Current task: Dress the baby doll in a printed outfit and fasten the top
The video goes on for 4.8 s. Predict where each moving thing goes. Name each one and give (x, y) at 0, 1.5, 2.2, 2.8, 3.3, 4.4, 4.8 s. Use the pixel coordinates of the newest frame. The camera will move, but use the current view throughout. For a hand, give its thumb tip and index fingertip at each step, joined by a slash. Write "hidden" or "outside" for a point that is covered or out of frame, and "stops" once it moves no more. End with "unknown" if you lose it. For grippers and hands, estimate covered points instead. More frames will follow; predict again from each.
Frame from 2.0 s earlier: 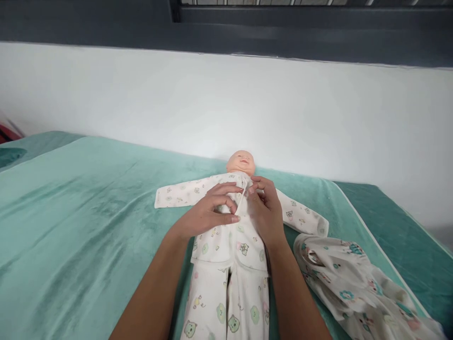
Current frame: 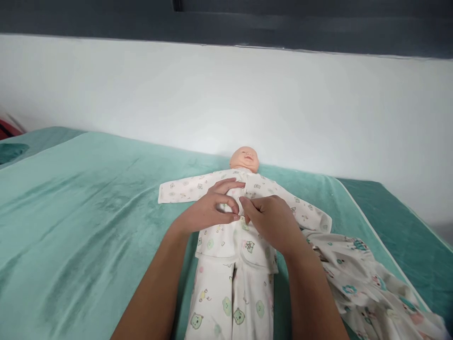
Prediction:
white baby top with green animal print: (236, 227) (231, 224) (201, 221) (199, 207) (199, 209) (275, 218) (277, 218)
left hand: (240, 218)/(236, 219) (243, 198)/(244, 185) (208, 178)/(210, 170) (190, 177)/(192, 169) (186, 181)/(190, 169) (181, 182)/(187, 175) (210, 183)/(224, 169)
right hand: (242, 198)/(253, 226) (276, 187)/(276, 182) (275, 184)/(268, 172) (221, 184)/(220, 179) (213, 179)/(210, 176) (282, 193)/(276, 179) (283, 189)/(280, 183)

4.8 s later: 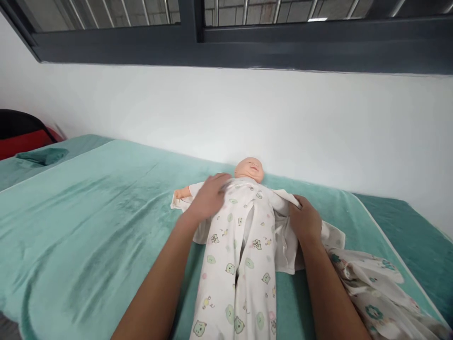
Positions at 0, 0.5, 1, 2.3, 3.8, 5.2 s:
baby doll with white cloth body: (246, 196) (243, 197) (231, 191) (239, 201) stops
white baby top with green animal print: (286, 231) (286, 234) (283, 229) (285, 243) stops
white baby pants with green animal print: (239, 263) (239, 263) (239, 263) (228, 258) (232, 268) (229, 279)
left hand: (219, 191)/(233, 178) (280, 208)/(279, 204) (262, 186)/(266, 181) (252, 182)/(243, 192) (248, 180)/(241, 193) (217, 209)/(207, 225)
right hand: (292, 202)/(289, 195) (294, 203)/(292, 199) (303, 205)/(300, 201) (248, 199)/(250, 190) (249, 199)/(268, 213) (253, 227)/(270, 224)

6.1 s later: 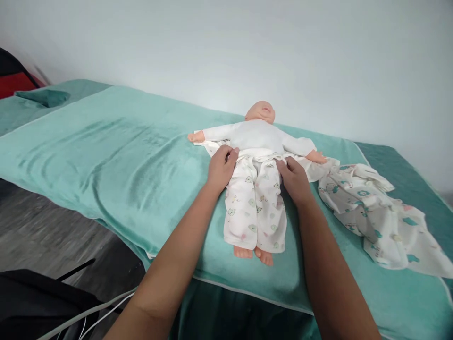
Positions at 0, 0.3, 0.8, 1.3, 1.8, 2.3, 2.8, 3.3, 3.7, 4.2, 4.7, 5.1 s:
baby doll with white cloth body: (258, 142) (258, 142) (258, 142) (258, 142) (258, 142) (258, 142) (258, 142) (258, 142) (258, 142) (258, 142) (260, 144) (238, 129)
white baby pants with green animal print: (256, 200) (256, 205) (258, 192) (259, 207) (260, 226) (275, 250) hidden hidden (197, 214) (185, 190) (179, 165) (179, 165)
left hand: (236, 148)/(232, 159) (243, 179)/(233, 164) (234, 162)/(233, 162) (240, 184)/(230, 186) (248, 246)/(243, 192) (244, 230)/(247, 210) outside (200, 212)/(190, 164) (209, 191)/(210, 184) (185, 172)/(179, 156) (257, 145)/(252, 147) (227, 113)/(231, 125)
right hand: (277, 161)/(283, 171) (265, 183)/(278, 176) (277, 171)/(280, 174) (267, 194)/(280, 200) (254, 250)/(270, 195) (277, 234)/(284, 226) outside/(316, 330) unknown

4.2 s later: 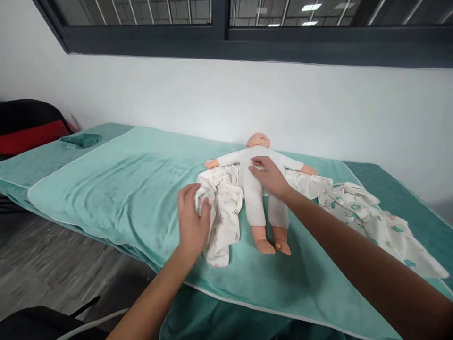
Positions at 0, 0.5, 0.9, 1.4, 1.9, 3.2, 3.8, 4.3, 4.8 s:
baby doll with white cloth body: (262, 172) (262, 168) (243, 158) (198, 148) (196, 147) stops
white baby top with green animal print: (297, 183) (297, 183) (297, 183) (297, 183) (297, 183) (283, 217) (192, 251) (95, 326) outside
white baby pants with green animal print: (221, 212) (217, 195) (217, 195) (217, 195) (217, 195) (241, 313) (188, 327) outside outside
left hand: (210, 198)/(205, 186) (262, 173)/(257, 173) (238, 151)/(239, 157) (189, 146)/(191, 150) (188, 154)/(189, 148) (261, 176)/(261, 161) (189, 269)/(179, 242) unknown
right hand: (250, 166)/(250, 159) (266, 146)/(274, 141) (245, 133)/(256, 133) (206, 129)/(212, 126) (215, 138)/(221, 137) (280, 257)/(258, 211) (210, 282)/(197, 262) (271, 303)/(259, 299) (282, 323)/(277, 315)

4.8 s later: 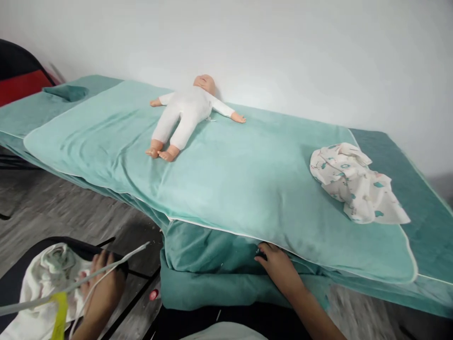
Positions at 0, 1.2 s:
left hand: (119, 270)/(121, 252) (219, 258)/(221, 263)
right hand: (259, 255)/(256, 250) (239, 251)/(236, 259)

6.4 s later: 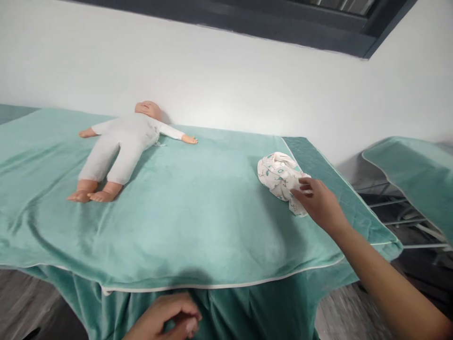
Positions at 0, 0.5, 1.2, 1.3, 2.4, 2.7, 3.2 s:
white baby top with teal print: (274, 173) (238, 194) (225, 208) (219, 204) (210, 202) stops
white baby pants with teal print: (297, 192) (284, 194) (272, 181) (298, 176) (302, 198) stops
left hand: (195, 314)/(197, 326) (209, 195)/(218, 194) (190, 185)/(193, 188) (177, 179)/(179, 182) (168, 179)/(173, 178) stops
right hand: (294, 187)/(298, 183) (210, 216)/(213, 219) (267, 181)/(269, 174) (298, 167)/(299, 159) (300, 227)/(298, 222) (291, 224)/(296, 232) (332, 287)/(337, 306)

